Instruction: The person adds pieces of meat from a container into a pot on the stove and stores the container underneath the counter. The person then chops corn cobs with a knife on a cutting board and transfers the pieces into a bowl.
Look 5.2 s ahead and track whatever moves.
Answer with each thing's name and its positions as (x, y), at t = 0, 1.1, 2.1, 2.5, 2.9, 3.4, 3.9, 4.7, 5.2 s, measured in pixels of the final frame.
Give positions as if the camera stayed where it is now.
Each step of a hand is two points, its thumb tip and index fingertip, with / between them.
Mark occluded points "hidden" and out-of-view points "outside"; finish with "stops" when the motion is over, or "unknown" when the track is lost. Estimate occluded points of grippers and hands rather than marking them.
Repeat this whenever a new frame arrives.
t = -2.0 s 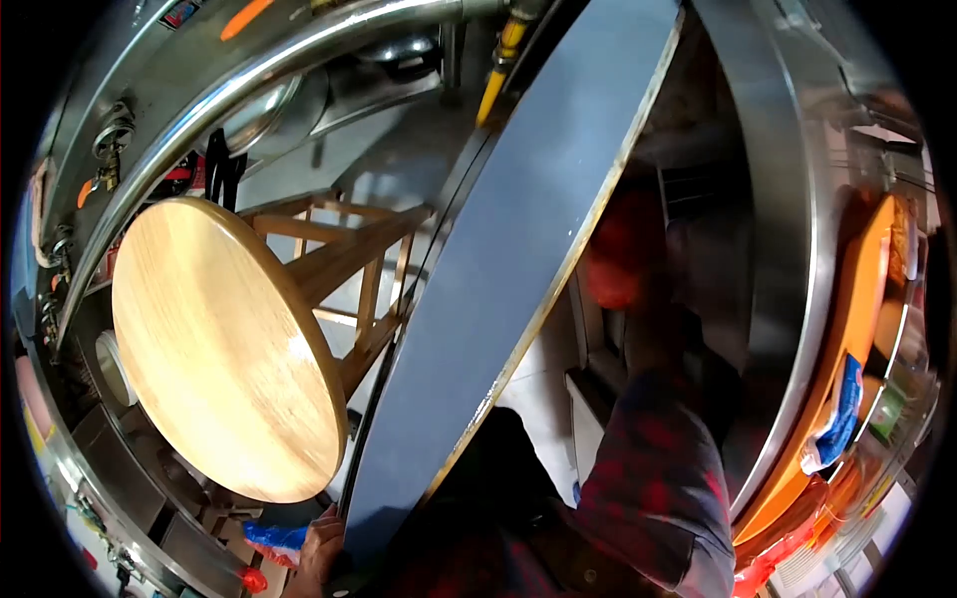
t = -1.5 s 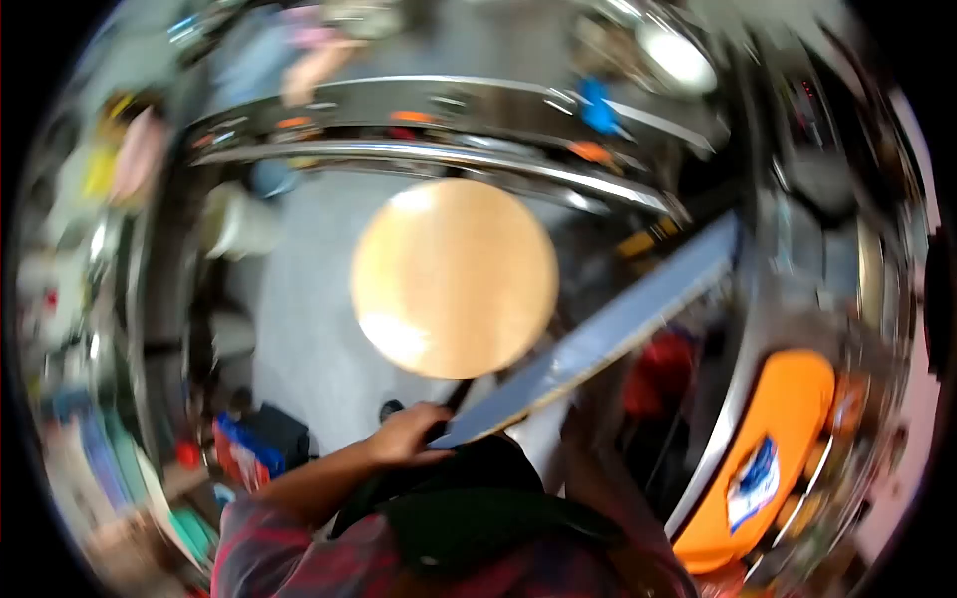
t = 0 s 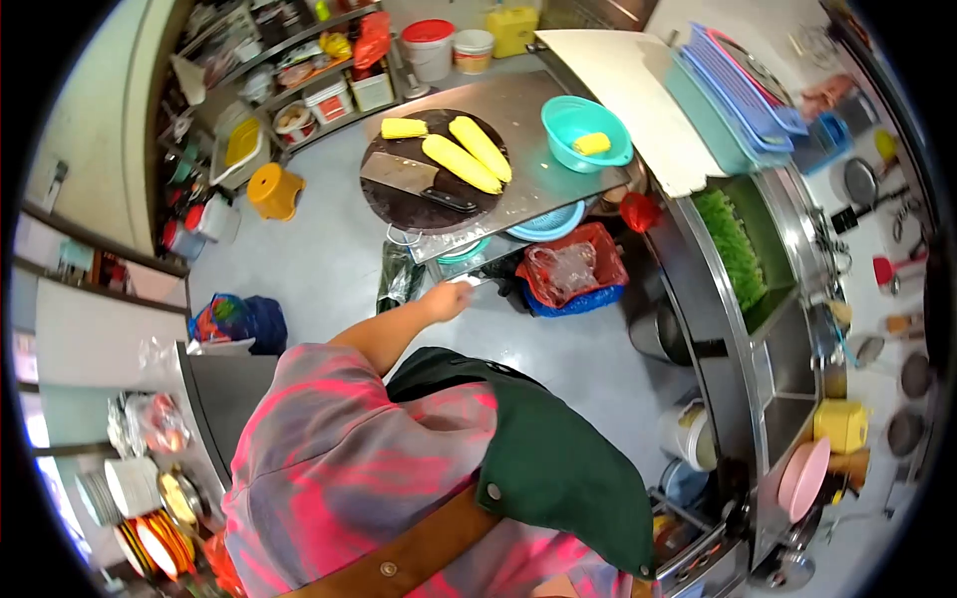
cleaver with black handle: (413, 179) (435, 140) (408, 137) (415, 143) (400, 74) (406, 109) (422, 144) (392, 145) (416, 136)
short corn cob section: (404, 129) (393, 160) (401, 164) (401, 166) (405, 161) (402, 163) stops
left hand: (469, 302)/(471, 292) (400, 181)/(386, 168) (401, 182)/(391, 172) (402, 182)/(390, 171) (403, 175)/(393, 168) (403, 174)/(392, 166) (402, 174)/(393, 164) (403, 171)/(387, 163) (406, 171)/(393, 158)
right hand: (580, 448)/(582, 442) (457, 171)/(466, 168) (437, 151)/(442, 148) (438, 164)/(446, 164) (415, 114)/(424, 115) (429, 130)/(436, 127) (439, 162)/(444, 167) (417, 170)/(426, 167) (432, 152)/(440, 158)

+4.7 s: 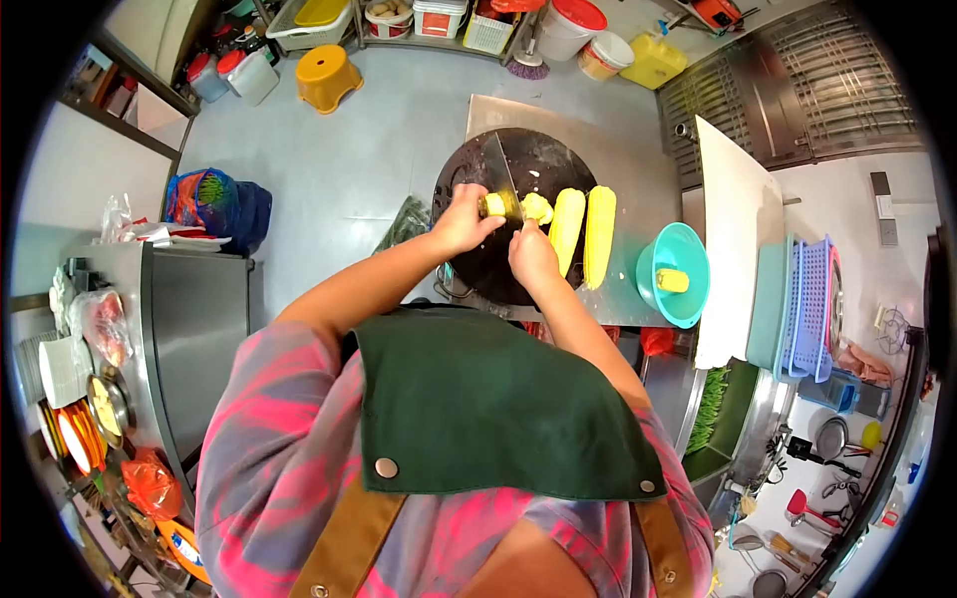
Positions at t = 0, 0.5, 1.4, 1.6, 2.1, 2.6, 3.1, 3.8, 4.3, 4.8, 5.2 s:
cleaver with black handle: (504, 182) (536, 191) (486, 188) (481, 187) (507, 185) (498, 198) (550, 190) (514, 236) (489, 179) (493, 187) (491, 188)
short corn cob section: (492, 205) (493, 208) (478, 219) (478, 218) (480, 225) (485, 226) hidden hidden hidden hidden hidden
left hand: (498, 220)/(483, 194) (500, 222)/(495, 196) (457, 225)/(450, 219) (479, 221)/(465, 217) (485, 225)/(478, 210) (477, 222)/(471, 222) (511, 220)/(502, 194) (475, 200)/(455, 189) (475, 219)/(470, 216) stops
right hand: (514, 234)/(525, 234) (543, 225)/(543, 231) (505, 236)/(513, 237) (502, 234)/(510, 232) (522, 220)/(525, 219) (519, 249)/(524, 246) (555, 237)/(563, 235) (523, 280)/(530, 282) (506, 231)/(516, 223) (513, 233)/(519, 229) (516, 230)/(519, 227)

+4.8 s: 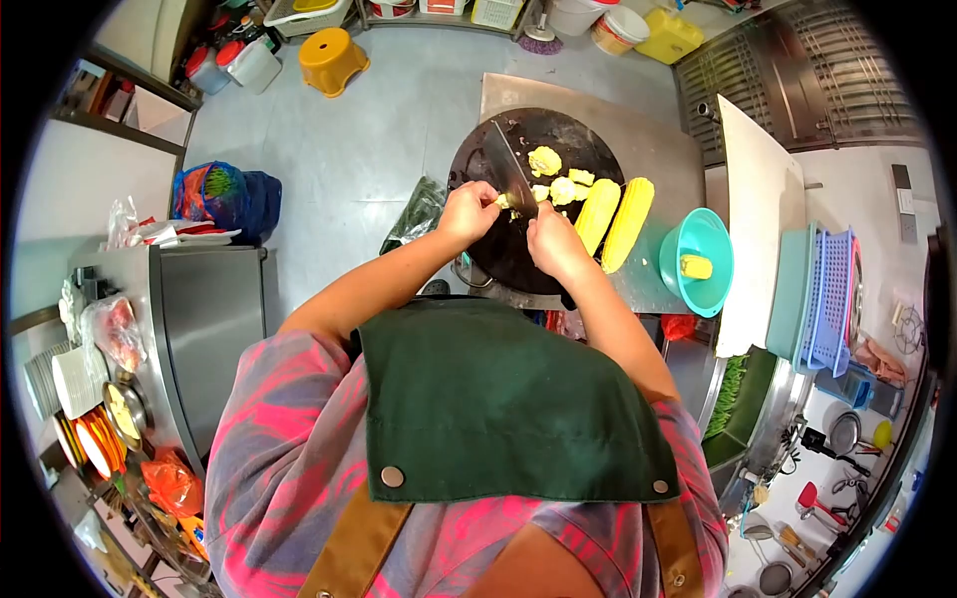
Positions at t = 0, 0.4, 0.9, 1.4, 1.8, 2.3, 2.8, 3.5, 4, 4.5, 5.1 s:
cleaver with black handle: (511, 173) (509, 174) (578, 177) (549, 221) (518, 174) (508, 172) (554, 166) (511, 177) (505, 179) (498, 192) (645, 186)
pile of chopped corn pieces: (559, 179) (559, 179) (559, 179) (559, 179) (559, 179) (559, 179) (559, 179) (559, 179) (559, 179) (559, 179) (555, 212)
left hand: (498, 205)/(492, 200) (496, 204)/(491, 198) (514, 162)/(520, 154) (503, 148)/(493, 133) (499, 203)/(491, 199) (501, 204)/(491, 199) (500, 207)/(521, 194) (495, 205)/(490, 199) (503, 203)/(493, 196) (509, 205)/(501, 193) (563, 194)/(577, 193)
right hand: (534, 222)/(540, 217) (537, 219)/(540, 215) (587, 230)/(593, 227) (559, 274)/(565, 270) (540, 227)/(548, 219) (529, 219)/(536, 218) (567, 216)/(575, 212) (534, 228)/(541, 224) (531, 233)/(532, 225) (522, 243)/(528, 236) (631, 228)/(637, 223)

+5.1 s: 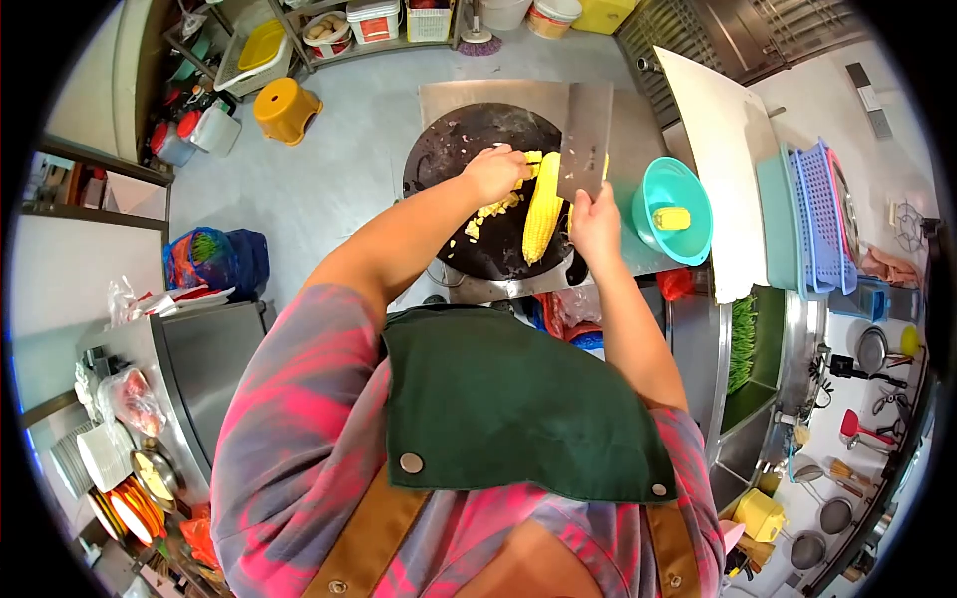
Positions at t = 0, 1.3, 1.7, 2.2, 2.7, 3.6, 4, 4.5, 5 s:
cleaver with black handle: (585, 147) (439, 182) (588, 177) (523, 243) (486, 176) (588, 135) (556, 191) (482, 178) (444, 156)
pile of chopped corn pieces: (501, 194) (495, 179) (499, 185) (497, 176) (497, 176) (489, 178) stops
left hand: (512, 178)/(526, 173) (445, 212)/(438, 214) (489, 159)/(494, 153) (501, 117)/(496, 106) (447, 200)/(439, 196) (519, 189)/(522, 175) (489, 137)/(484, 121) (452, 200)/(443, 193) (443, 204)/(439, 204)
right hand: (581, 190)/(587, 184) (477, 225)/(479, 217) (589, 226)/(597, 219) (555, 291)/(561, 282) (511, 221)/(519, 215) (586, 179)/(592, 174) (568, 245)/(576, 240) (507, 221)/(516, 216) (478, 200)/(486, 194)

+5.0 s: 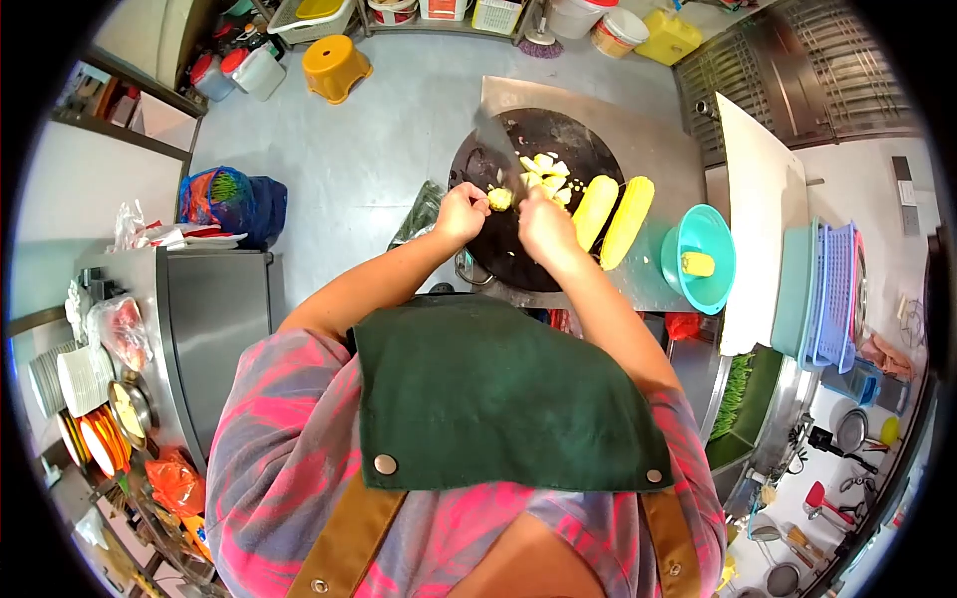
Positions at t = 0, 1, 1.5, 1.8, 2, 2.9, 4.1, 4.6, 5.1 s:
cleaver with black handle: (502, 155) (626, 207) (583, 227) (569, 233) (560, 226) (596, 225) (725, 246) (502, 209) (594, 188)
long yellow corn cob: (594, 214) (594, 214) (594, 214) (594, 214) (594, 214) hidden (596, 237) (468, 208) (544, 198)
pile of chopped corn pieces: (547, 178) (547, 213) (539, 203) (535, 202) (536, 205) (577, 208) (687, 247) stops
left hand: (487, 201)/(482, 200) (568, 209)/(581, 184) (514, 224)/(559, 179) (515, 226)/(565, 183) (522, 243)/(561, 196) (600, 228)/(627, 214) (592, 234)/(567, 193) (468, 211)/(447, 180) (518, 225)/(522, 180)
right hand: (526, 207)/(534, 203) (613, 251)/(622, 242) (566, 276)/(582, 263) (550, 279)/(561, 267) (540, 269)/(543, 260) (567, 267)/(570, 253) (711, 290)/(714, 280) (532, 254)/(532, 244) (600, 229)/(608, 229)

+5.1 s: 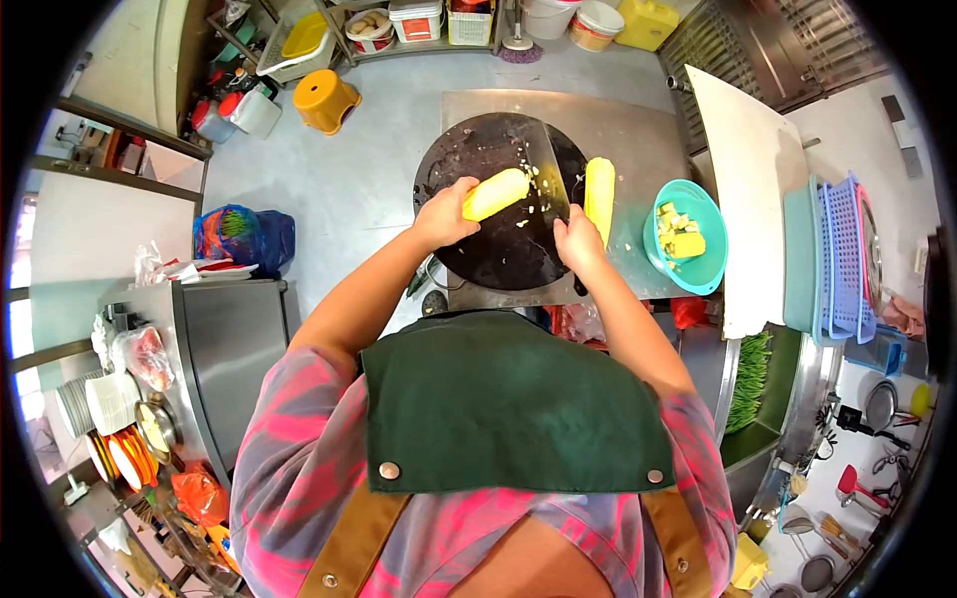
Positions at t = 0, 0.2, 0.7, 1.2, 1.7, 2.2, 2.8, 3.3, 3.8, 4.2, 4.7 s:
cleaver with black handle: (547, 179) (536, 166) (520, 163) (552, 159) (519, 159) (515, 135) (530, 94) (513, 146) (502, 163) (498, 107) (499, 166)
left hand: (475, 227)/(474, 184) (479, 222)/(481, 181) (477, 221)/(479, 179) (480, 222)/(485, 181) (487, 220)/(482, 188) (487, 219)/(481, 190) (478, 231)/(466, 202) (483, 221)/(469, 193) (479, 224)/(468, 202) stops
right hand: (558, 220)/(569, 219) (560, 212)/(572, 215) (542, 210)/(551, 210) (572, 195)/(578, 189) (542, 203)/(552, 202) (532, 190)/(543, 190) (545, 154)/(559, 157) (537, 188)/(547, 186) (527, 201)/(534, 202) (524, 169)/(537, 162) (522, 201)/(532, 196)

